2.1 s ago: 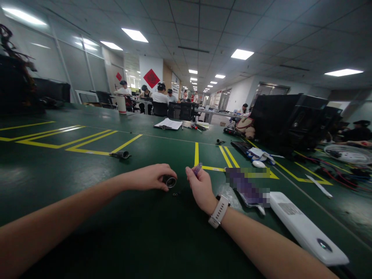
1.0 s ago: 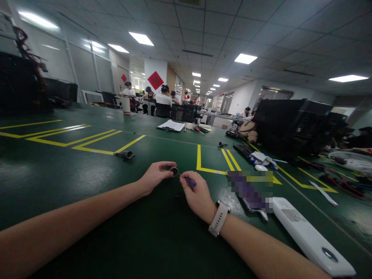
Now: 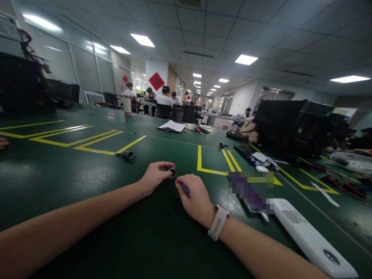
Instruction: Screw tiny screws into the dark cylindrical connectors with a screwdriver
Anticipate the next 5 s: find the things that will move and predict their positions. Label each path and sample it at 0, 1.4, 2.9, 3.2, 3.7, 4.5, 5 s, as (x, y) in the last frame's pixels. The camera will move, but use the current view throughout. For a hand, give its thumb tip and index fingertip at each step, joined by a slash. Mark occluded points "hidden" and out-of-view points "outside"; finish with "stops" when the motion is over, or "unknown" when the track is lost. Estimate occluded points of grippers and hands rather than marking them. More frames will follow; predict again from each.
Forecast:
purple-handled screwdriver: (183, 185) (194, 181) (194, 178) (189, 179) (186, 181) (195, 180) (193, 182)
left hand: (176, 173)/(176, 166) (173, 173)/(174, 165) (172, 172)/(172, 166) (173, 172)/(174, 166) (175, 172)/(177, 167) (171, 170)/(175, 167) (171, 168)/(174, 166)
right hand: (178, 186)/(174, 186) (190, 171)/(191, 180) (192, 172)/(190, 182) (184, 178)/(179, 179) (181, 181)/(176, 179) (194, 170)/(193, 179) (190, 172)/(191, 181)

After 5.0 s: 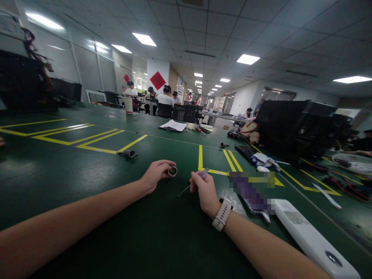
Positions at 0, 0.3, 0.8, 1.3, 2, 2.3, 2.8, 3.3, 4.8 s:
purple-handled screwdriver: (195, 181) (195, 182) (187, 182) (184, 184) (182, 187) (183, 188) (183, 186) (186, 184) (187, 183)
right hand: (192, 171)/(192, 181) (187, 176)/(187, 189) (181, 181)/(178, 181) (179, 185)/(174, 184) (177, 187)/(173, 185) (177, 187)/(172, 186) (178, 186)/(174, 186) (180, 184)/(176, 184) (180, 183)/(177, 185)

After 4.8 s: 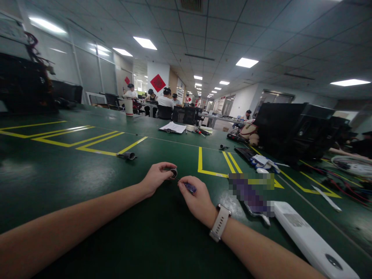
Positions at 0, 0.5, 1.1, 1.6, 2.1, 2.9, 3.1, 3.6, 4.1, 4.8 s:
purple-handled screwdriver: (187, 185) (187, 185) (184, 186) (185, 185) (184, 185) (181, 189) (181, 189) (192, 178) stops
left hand: (175, 174)/(177, 167) (176, 176)/(177, 168) (175, 176)/(177, 167) (176, 175)/(177, 167) (176, 174)/(178, 169) (175, 173)/(177, 169) (175, 174)/(177, 169) (172, 176)/(177, 170) (174, 180)/(176, 173) (177, 178)/(169, 171)
right hand: (180, 185)/(177, 186) (181, 183)/(177, 185) (180, 185)/(176, 185) (180, 184)/(175, 182) (180, 185)/(174, 183) (179, 191)/(170, 186) (179, 191)/(170, 187) (187, 176)/(184, 179) (187, 179)/(184, 177) (187, 179)/(185, 176)

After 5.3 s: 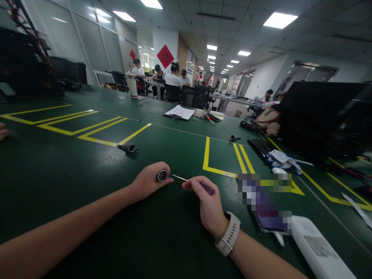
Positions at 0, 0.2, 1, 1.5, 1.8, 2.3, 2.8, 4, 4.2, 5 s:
dark cylindrical connector: (163, 176) (164, 178) (163, 181) (163, 177) (163, 180) (163, 181) stops
purple-handled screwdriver: (195, 184) (188, 190) (185, 190) (186, 186) (188, 182) (187, 185) stops
left hand: (173, 180)/(169, 177) (172, 182)/(169, 179) (172, 180)/(165, 183) (173, 178)/(165, 180) (172, 179)/(166, 183) (172, 181)/(166, 184) stops
right hand: (192, 181)/(186, 184) (186, 187)/(178, 192) (178, 188)/(172, 189) (180, 183)/(174, 184) (183, 178)/(177, 181) (183, 182)/(177, 185) (181, 183)/(176, 187) (181, 185)/(174, 188) (181, 184)/(176, 189) (185, 184)/(180, 189)

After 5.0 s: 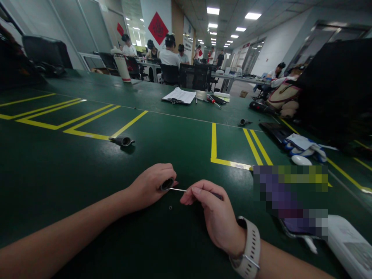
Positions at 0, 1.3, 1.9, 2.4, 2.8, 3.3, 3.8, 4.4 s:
dark cylindrical connector: (167, 184) (167, 182) (167, 185) (168, 185) (168, 186) (167, 187) (169, 185) (146, 155)
purple-handled screwdriver: (198, 193) (202, 198) (204, 200) (197, 196) (199, 195) (198, 192) (201, 195) (204, 192)
left hand: (175, 182)/(170, 187) (175, 182)/(171, 184) (176, 185)/(171, 185) (176, 184)/(171, 187) (175, 184)/(171, 188) (172, 185)/(172, 190) (172, 182)/(172, 187) (167, 157)/(156, 158)
right hand: (192, 189)/(186, 197) (195, 188)/(191, 206) (196, 191)/(192, 208) (188, 192)/(183, 204) (190, 189)/(184, 200) (191, 186)/(185, 196) (198, 188)/(195, 200) (200, 178)/(190, 191)

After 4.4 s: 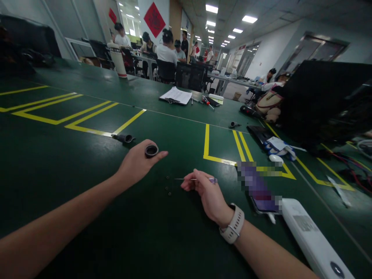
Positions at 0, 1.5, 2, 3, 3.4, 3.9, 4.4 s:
dark cylindrical connector: (151, 151) (169, 178) (169, 182) (159, 169) (162, 172) (165, 176) (168, 182)
purple-handled screwdriver: (198, 180) (193, 202) (182, 218) (190, 192) (190, 202) (193, 207) (187, 212)
left hand: (168, 153)/(158, 154) (169, 179)/(176, 168) (171, 183)/(176, 174) (163, 173)/(167, 161) (167, 174)/(170, 163) (170, 177)/(172, 166) (173, 181)/(177, 172)
right hand: (195, 169)/(186, 179) (182, 196)/(179, 200) (170, 209)/(168, 212) (180, 183)/(178, 195) (178, 193)/(183, 207) (183, 198)/(179, 205) (176, 201)/(172, 206)

